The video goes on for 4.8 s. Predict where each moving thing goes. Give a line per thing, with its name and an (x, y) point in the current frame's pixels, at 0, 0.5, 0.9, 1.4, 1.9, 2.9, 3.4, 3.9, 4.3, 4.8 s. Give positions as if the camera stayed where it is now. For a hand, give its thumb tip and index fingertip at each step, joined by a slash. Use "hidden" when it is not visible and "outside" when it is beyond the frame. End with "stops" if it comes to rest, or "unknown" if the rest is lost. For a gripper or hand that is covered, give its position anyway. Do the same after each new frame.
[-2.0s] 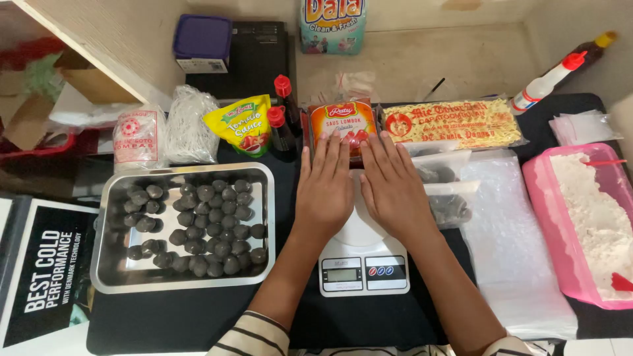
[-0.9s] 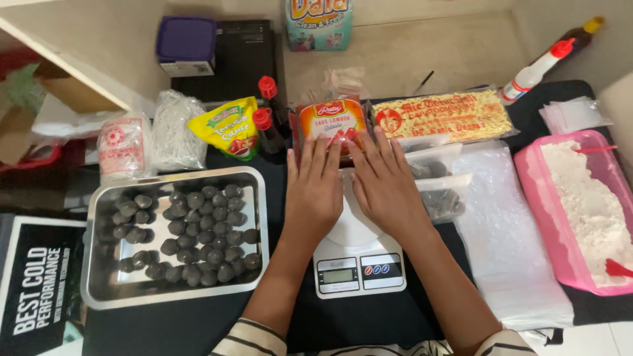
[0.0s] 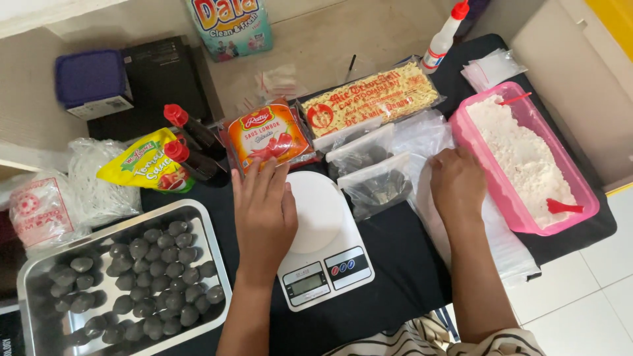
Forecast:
clear plastic bag: (483, 213) (446, 201) (442, 207) (329, 234) (309, 204) (316, 242) (308, 225) (314, 277) (310, 296) (303, 284)
left hand: (288, 181)/(289, 160) (287, 181)/(288, 162) (283, 189)/(283, 169) (324, 225)/(327, 202) (288, 240)/(298, 223) (187, 221)/(210, 221) (249, 236)/(251, 194) (281, 294)/(280, 287) (246, 289)/(247, 284) (186, 254)/(222, 226)
right hand: (435, 164)/(440, 164) (439, 162)/(455, 162) (455, 157)/(459, 147) (349, 197)/(352, 181) (356, 184)/(347, 189) (441, 189)/(439, 202) (300, 282)/(276, 256) (340, 297)/(325, 280) (380, 317)/(351, 255) (382, 260)/(370, 271)

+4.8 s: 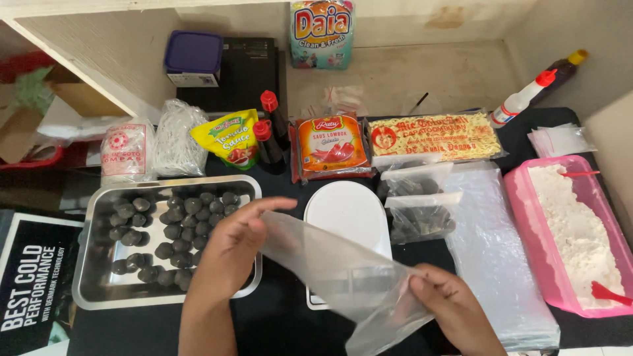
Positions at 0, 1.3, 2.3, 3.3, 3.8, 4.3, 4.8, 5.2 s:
clear plastic bag: (348, 277) (359, 179) (337, 189) (339, 182) (342, 185) (339, 179) (343, 172) (343, 187)
left hand: (263, 218)/(291, 205) (338, 246)/(346, 233) (321, 224)/(317, 204) (343, 256)/(342, 256) (321, 254)/(323, 242) (321, 233)/(313, 237) (327, 230)/(334, 223) (336, 241)/(332, 222)
right hand: (416, 282)/(401, 290) (397, 137)/(425, 110) (355, 252)/(354, 240) (356, 258)/(353, 250) (358, 250)/(361, 243) (372, 230)/(383, 235) (369, 232)/(363, 229) (413, 213)/(406, 221)

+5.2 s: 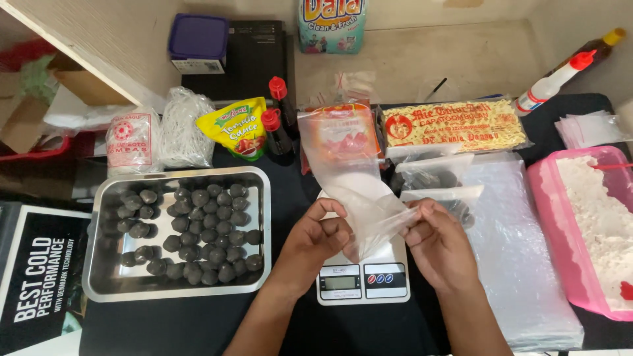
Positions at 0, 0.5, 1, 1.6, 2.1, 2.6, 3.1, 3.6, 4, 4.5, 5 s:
clear plastic bag: (354, 180) (363, 179) (352, 170) (370, 157) (366, 161) (359, 165) (363, 165) (352, 168) stops
left hand: (346, 238)/(342, 217) (351, 239)/(350, 229) (355, 244)/(332, 237) (338, 208)/(324, 221) (331, 209)/(336, 201) (333, 213)/(326, 222) (325, 220)/(330, 204) (341, 214)/(332, 231) (349, 221)/(331, 206) (332, 218)/(335, 197) (332, 238)/(329, 196)
right hand: (429, 208)/(422, 217) (418, 213)/(409, 219) (377, 244)/(382, 211) (405, 214)/(400, 220) (393, 214)/(394, 209) (395, 218)/(389, 225) (391, 226)/(389, 218) (384, 219)/(382, 236) (391, 210)/(396, 228) (386, 212)/(400, 227) (392, 228)/(398, 221)

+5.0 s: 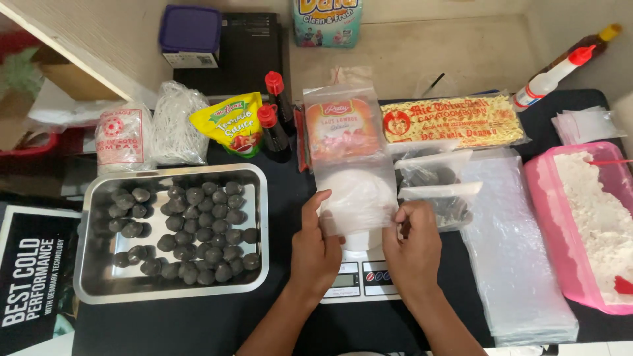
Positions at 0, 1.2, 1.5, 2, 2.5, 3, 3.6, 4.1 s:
clear plastic bag: (351, 161) (358, 157) (350, 158) (351, 161) (353, 159) (357, 157) (360, 155) (369, 164)
left hand: (330, 234)/(327, 193) (336, 208)/(316, 212) (332, 208)/(314, 231) (327, 203)/(317, 217) (326, 202)/(328, 201) (324, 201)/(316, 223) (331, 202)/(320, 228) (332, 212)/(328, 201)
right hand: (391, 224)/(397, 217) (392, 206)/(400, 224) (393, 209)/(396, 229) (392, 202)/(399, 209) (379, 209)/(384, 211) (395, 208)/(395, 210) (399, 207)/(409, 218) (376, 217)/(387, 212)

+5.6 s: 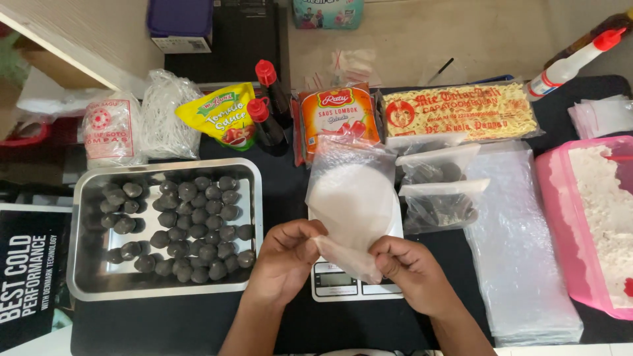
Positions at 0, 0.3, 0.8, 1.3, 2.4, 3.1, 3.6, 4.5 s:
clear plastic bag: (351, 203) (354, 204) (357, 201) (358, 209) (362, 197) (365, 200) (369, 179) (360, 179)
left hand: (315, 247)/(320, 244) (336, 249)/(345, 256) (337, 255)/(339, 257) (335, 262)/(329, 274) (330, 238)/(335, 211) (331, 234)/(326, 206) (342, 236)/(328, 214) (321, 253)/(338, 190)
right hand: (377, 259)/(370, 266) (409, 242)/(398, 227) (409, 233)/(396, 242) (407, 247)/(400, 257) (402, 239)/(403, 225) (399, 230)/(424, 213) (384, 223)/(390, 240) (385, 226)/(411, 217)

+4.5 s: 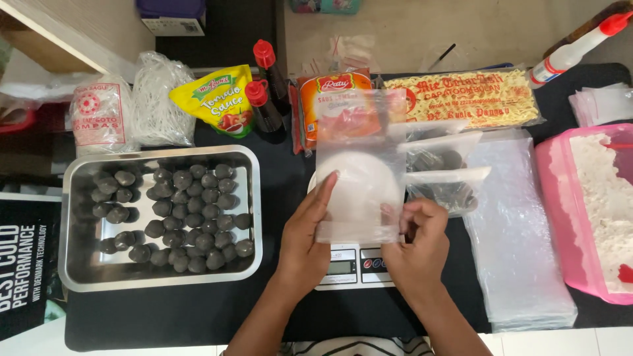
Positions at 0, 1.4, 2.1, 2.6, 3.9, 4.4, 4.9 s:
clear plastic bag: (360, 168) (366, 166) (370, 168) (376, 167) (377, 186) (387, 168) (359, 197)
left hand: (320, 243)/(338, 179) (340, 216)/(337, 186) (346, 221)/(332, 227) (352, 211)/(339, 224) (318, 212)/(305, 226) (340, 270)/(326, 199) (336, 204)/(287, 153)
right hand: (385, 216)/(411, 206) (388, 218)/(400, 216) (386, 215)/(404, 222) (392, 205)/(412, 232) (408, 259)/(449, 188) (413, 222)/(419, 191) (418, 228)/(423, 211)

